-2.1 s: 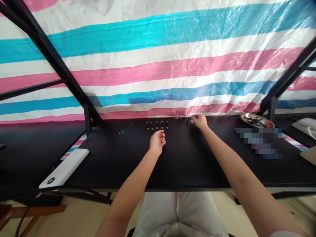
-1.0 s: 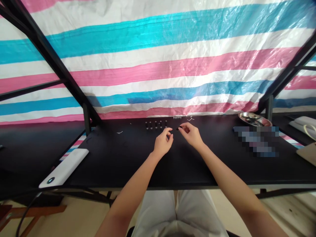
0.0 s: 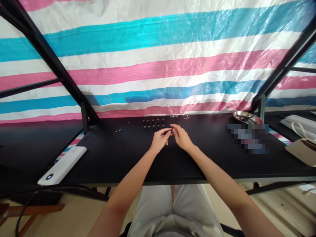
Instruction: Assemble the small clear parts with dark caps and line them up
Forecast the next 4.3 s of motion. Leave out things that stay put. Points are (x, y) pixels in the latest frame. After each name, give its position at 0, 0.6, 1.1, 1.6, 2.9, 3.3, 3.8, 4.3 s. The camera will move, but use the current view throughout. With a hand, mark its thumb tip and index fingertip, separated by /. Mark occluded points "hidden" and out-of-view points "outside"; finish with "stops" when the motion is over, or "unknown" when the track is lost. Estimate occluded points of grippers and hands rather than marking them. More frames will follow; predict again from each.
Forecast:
small dark-capped tube: (170, 131) (170, 131) (169, 133) (169, 137) (167, 133) (167, 133) (175, 127) (169, 121)
left hand: (171, 132)/(172, 129) (171, 132)/(171, 129) (174, 135)/(173, 133) (175, 138)/(175, 137) (169, 136)/(168, 135) (168, 137)/(169, 136) (166, 137)/(168, 138) (167, 139)/(169, 140)
right hand: (175, 131)/(170, 126) (175, 131)/(171, 127) (175, 131)/(171, 128) (175, 128)/(173, 127) (170, 134)/(168, 133) (168, 135)/(168, 133) (173, 130)/(174, 130) (168, 124)/(170, 125)

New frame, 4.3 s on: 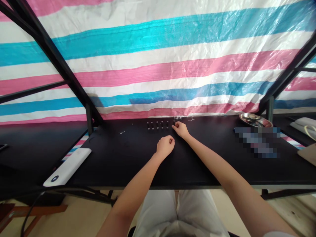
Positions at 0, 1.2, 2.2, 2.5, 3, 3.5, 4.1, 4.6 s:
left hand: (173, 141)/(174, 142) (174, 141)/(175, 142) (175, 141)/(176, 143) (177, 141)/(177, 143) (180, 145)/(181, 138) unknown
right hand: (173, 126)/(174, 127) (188, 134)/(186, 131) (222, 129)/(225, 126) (215, 129)/(216, 125) (209, 131)/(210, 127) (209, 131)/(210, 126) (177, 127)/(178, 122) (171, 127)/(172, 121)

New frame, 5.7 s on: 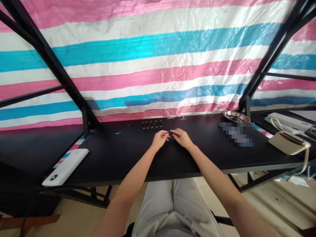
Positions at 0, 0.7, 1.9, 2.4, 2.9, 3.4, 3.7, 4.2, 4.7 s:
small dark-capped tube: (170, 133) (169, 131) (170, 135) (171, 135) (181, 121) (178, 119) stops
left hand: (169, 134)/(169, 134) (166, 130)/(166, 133) (171, 135)/(169, 135) (170, 133)/(169, 133) (169, 136)/(170, 138) (171, 137)/(172, 139) stops
right hand: (174, 134)/(170, 131) (174, 130)/(172, 130) (171, 137)/(170, 136) (171, 138)/(169, 138) (180, 123)/(181, 124) (178, 120)/(179, 121) (178, 120)/(179, 122) (181, 122)/(181, 123) (180, 123)/(181, 123)

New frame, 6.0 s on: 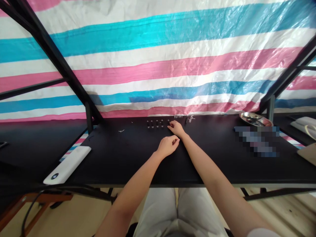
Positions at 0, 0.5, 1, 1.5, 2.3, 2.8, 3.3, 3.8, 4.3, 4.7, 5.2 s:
small dark-capped tube: (169, 123) (170, 124) (172, 125) (175, 133) stops
left hand: (179, 141)/(178, 144) (179, 141)/(178, 144) (175, 137)/(175, 140) (174, 133)/(171, 130) (174, 132)/(172, 128) (172, 132)/(173, 129) (170, 132)/(173, 132) (169, 130)/(172, 139) (170, 130)/(172, 138) (172, 131)/(173, 134) (171, 130)/(170, 137)
right hand: (169, 127)/(170, 127) (170, 127)/(171, 127) (172, 129)/(172, 129) (174, 136)/(176, 137) (180, 128)/(180, 128) stops

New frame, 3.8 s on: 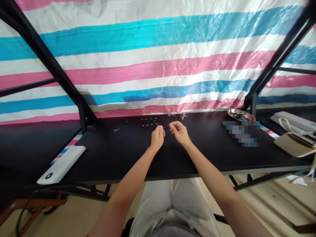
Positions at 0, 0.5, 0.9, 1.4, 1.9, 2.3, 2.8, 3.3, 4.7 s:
small dark-capped tube: (166, 128) (166, 128) (167, 127) (166, 127) (165, 127) (164, 127) (165, 127) (169, 131) (180, 118)
left hand: (161, 127)/(164, 135) (162, 126)/(164, 134) (164, 127)/(165, 130) (162, 126)/(162, 133) (161, 125)/(162, 130) (157, 124)/(159, 129) (167, 128)/(166, 132) (168, 133)/(169, 134) (169, 135)/(172, 135)
right hand: (171, 126)/(170, 126) (171, 126)/(170, 126) (171, 125)/(171, 125) (170, 126)/(170, 126) (170, 126)/(169, 127) (168, 127)/(168, 128) (169, 127)/(168, 126) (169, 135)/(171, 135) (179, 121)/(181, 121)

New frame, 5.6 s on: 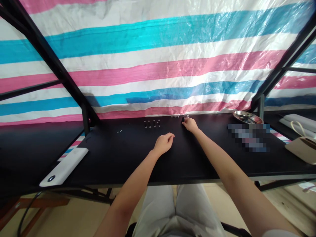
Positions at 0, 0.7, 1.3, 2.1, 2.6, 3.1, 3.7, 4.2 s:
small dark-capped tube: (159, 123) (159, 123) (159, 123) (159, 123) (160, 121) (169, 126) (171, 128) (172, 133)
left hand: (172, 138)/(175, 138) (173, 138)/(175, 138) (172, 138)/(175, 138) (166, 133)/(167, 129) (162, 122)/(160, 118) (165, 125)/(166, 123) (165, 128)/(165, 128) (173, 133)/(172, 132)
right hand: (183, 123)/(184, 123) (187, 125)/(187, 125) (185, 123)/(187, 123) (188, 132)/(189, 131) (187, 130)/(185, 130) (182, 126)/(180, 126) (179, 130)/(178, 128) (175, 135)/(173, 134)

